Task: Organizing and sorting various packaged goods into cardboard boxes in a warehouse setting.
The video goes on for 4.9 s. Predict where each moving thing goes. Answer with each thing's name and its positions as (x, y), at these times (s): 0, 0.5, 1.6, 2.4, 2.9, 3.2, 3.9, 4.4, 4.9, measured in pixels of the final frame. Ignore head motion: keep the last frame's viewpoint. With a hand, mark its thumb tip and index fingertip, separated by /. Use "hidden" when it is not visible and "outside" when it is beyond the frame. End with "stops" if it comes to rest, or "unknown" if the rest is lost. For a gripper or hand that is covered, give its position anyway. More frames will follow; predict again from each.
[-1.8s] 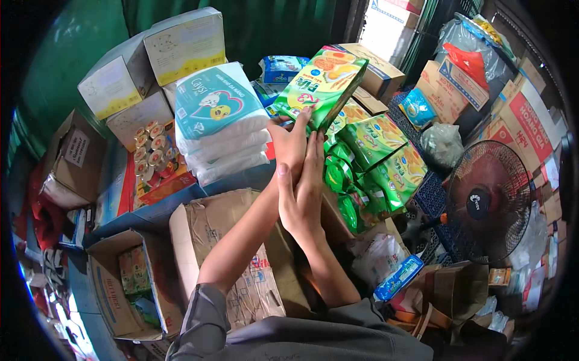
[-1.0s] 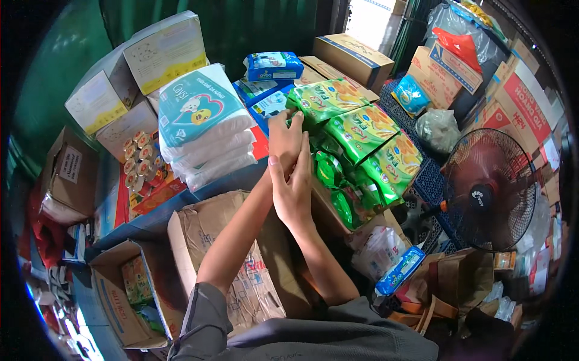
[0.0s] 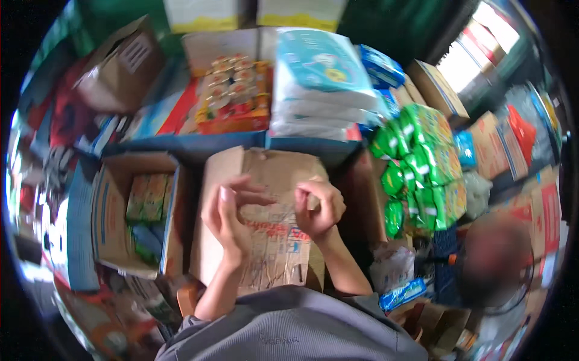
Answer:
green Pía cake pack: (168, 199) (168, 199) (180, 206) (184, 206) (180, 210) (175, 215) (129, 187) (189, 192) (320, 142)
left hand: (222, 187)/(244, 180) (118, 230)/(119, 225) (159, 222)/(163, 215) (156, 223)/(166, 218) (149, 223)/(158, 222) (152, 225)/(160, 223) (126, 209)/(134, 193) (167, 197)/(182, 182) (250, 180)/(264, 151)
right hand: (297, 189)/(302, 183) (189, 209)/(193, 207) (173, 192)/(175, 191) (176, 192)/(180, 186) (169, 192)/(169, 183) (162, 205)/(158, 195) (118, 189)/(106, 160) (200, 250)/(171, 192) (350, 204)/(438, 168)

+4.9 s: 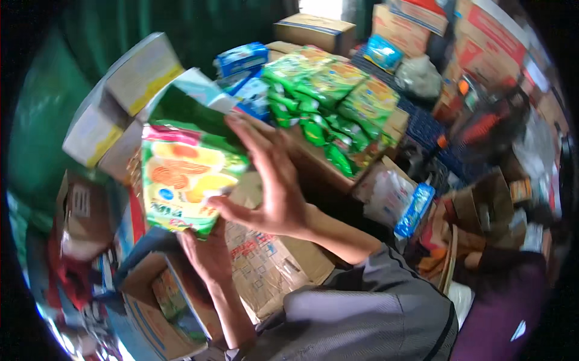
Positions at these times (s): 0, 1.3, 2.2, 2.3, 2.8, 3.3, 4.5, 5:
green Pía cake pack: (188, 171) (383, 83) (377, 91) stops
green Pía cake pack: (172, 291) (172, 291) (172, 291) (172, 291) (172, 291) (172, 291) (186, 288) (180, 298)
left hand: (180, 229)/(184, 202) (361, 132)/(342, 114) (328, 145)/(337, 137) (322, 148)/(330, 139) (198, 221)/(200, 208) (167, 314)/(165, 308) (196, 322)/(195, 319) (194, 322)/(195, 318)
right hand: (213, 199)/(237, 116) (409, 89)/(407, 80) (418, 94)/(417, 93) (424, 94)/(427, 89) (341, 109)/(339, 90) (180, 261)/(172, 259) (177, 281)/(176, 273) (174, 293)/(170, 288)

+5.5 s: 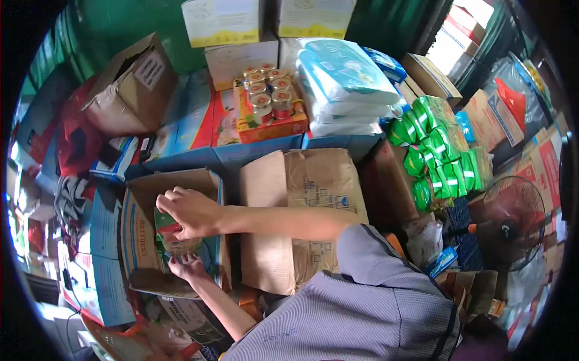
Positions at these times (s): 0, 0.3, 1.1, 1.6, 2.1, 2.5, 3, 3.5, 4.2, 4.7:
green Pía cake pack: (176, 232) (200, 190) (391, 114) (456, 96) (456, 116) (447, 119) (453, 123) (460, 131) stops
left hand: (168, 257)/(172, 250) (190, 224)/(191, 209) (363, 163)/(347, 132) (445, 116)/(424, 99) (447, 113)/(427, 108) (447, 117)/(428, 111) (450, 120)/(434, 101) (454, 134)/(445, 110) (451, 138)/(442, 110) (400, 153)/(404, 148)
right hand: (175, 236)/(162, 207) (201, 185)/(205, 129) (437, 185)/(458, 177) (454, 156)/(469, 142) (446, 147)/(469, 137) (444, 148)/(463, 137) (493, 180)/(504, 182) (483, 174)/(486, 170) (492, 181)/(488, 174) (515, 201)/(516, 190)

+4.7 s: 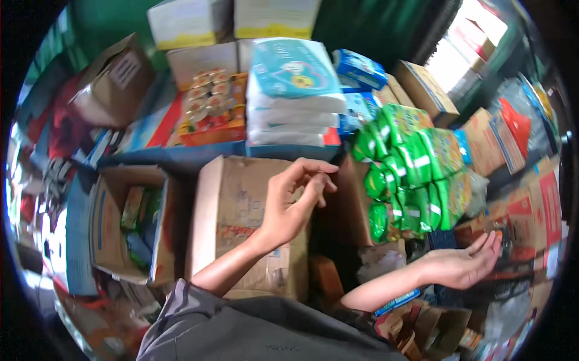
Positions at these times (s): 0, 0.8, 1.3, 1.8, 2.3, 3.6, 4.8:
green Pía cake pack: (133, 208) (133, 208) (133, 208) (138, 218) (139, 216) (201, 87) (424, 109)
left hand: (319, 174)/(329, 167) (119, 235)/(118, 229) (131, 244)/(134, 240) (148, 235)/(153, 229) (148, 241)/(150, 235) (187, 165)/(171, 136) (406, 91)/(401, 83)
right hand: (491, 255)/(497, 239) (157, 228)/(153, 225) (139, 215)/(134, 207) (137, 207)/(127, 209) (145, 213)/(133, 205) (237, 204)/(258, 166) (350, 142)/(381, 126)

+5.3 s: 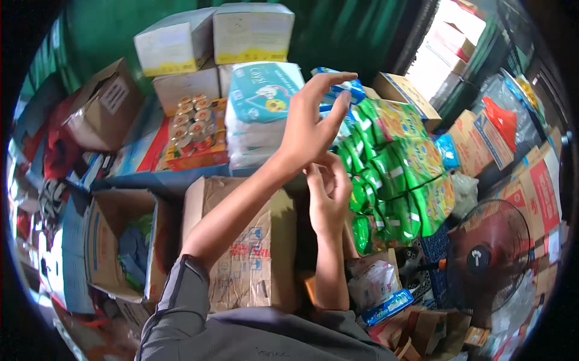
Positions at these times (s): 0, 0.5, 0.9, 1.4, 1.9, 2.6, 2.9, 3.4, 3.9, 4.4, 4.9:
teal and white Caysi tissue packs: (263, 97) (263, 97) (263, 97) (263, 97) (263, 97) (275, 111) (272, 115) (270, 115) (259, 103) (101, 169) (118, 263)
left hand: (344, 97)/(348, 79) (151, 158)/(146, 149) (153, 156)/(155, 148) (165, 148)/(161, 134) (241, 149)/(223, 119) (227, 140)/(224, 122) (225, 142)/(230, 127) (223, 139)/(220, 123) (196, 154)/(192, 121) (74, 245)/(72, 222) (93, 280)/(102, 275)
right hand: (310, 165)/(314, 150) (209, 186)/(214, 187) (184, 122)/(193, 110) (191, 130)/(202, 110) (296, 114)/(313, 105) (344, 123)/(335, 123) (335, 130)/(330, 129) (322, 132)/(326, 126) (331, 134)/(344, 122) (139, 179)/(149, 142) (116, 254)/(133, 238)

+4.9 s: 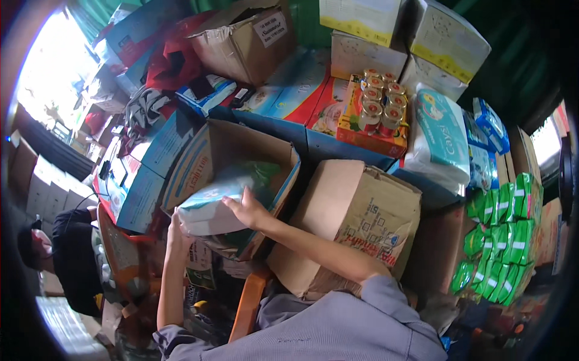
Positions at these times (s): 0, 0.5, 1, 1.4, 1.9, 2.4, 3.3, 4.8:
teal and white Caysi tissue packs: (215, 204) (210, 170) (229, 182) (232, 176) stops
closed cardboard box with red print: (348, 230) (348, 230) (348, 230) (348, 230) (348, 230) (348, 230) (354, 228) (361, 232)
left hand: (172, 211)/(184, 207) (168, 176)/(182, 174) (193, 196)/(205, 208) (209, 185)/(219, 195) (213, 183)/(217, 189) (261, 190)/(263, 173) (333, 231)/(324, 204) (291, 215)/(296, 223)
right hand: (222, 197)/(246, 185) (209, 188)/(236, 162) (217, 197)/(225, 187) (205, 219)/(206, 207) (253, 231)/(249, 213) (334, 229)/(328, 209) (401, 230)/(411, 225) (427, 233)/(426, 233)

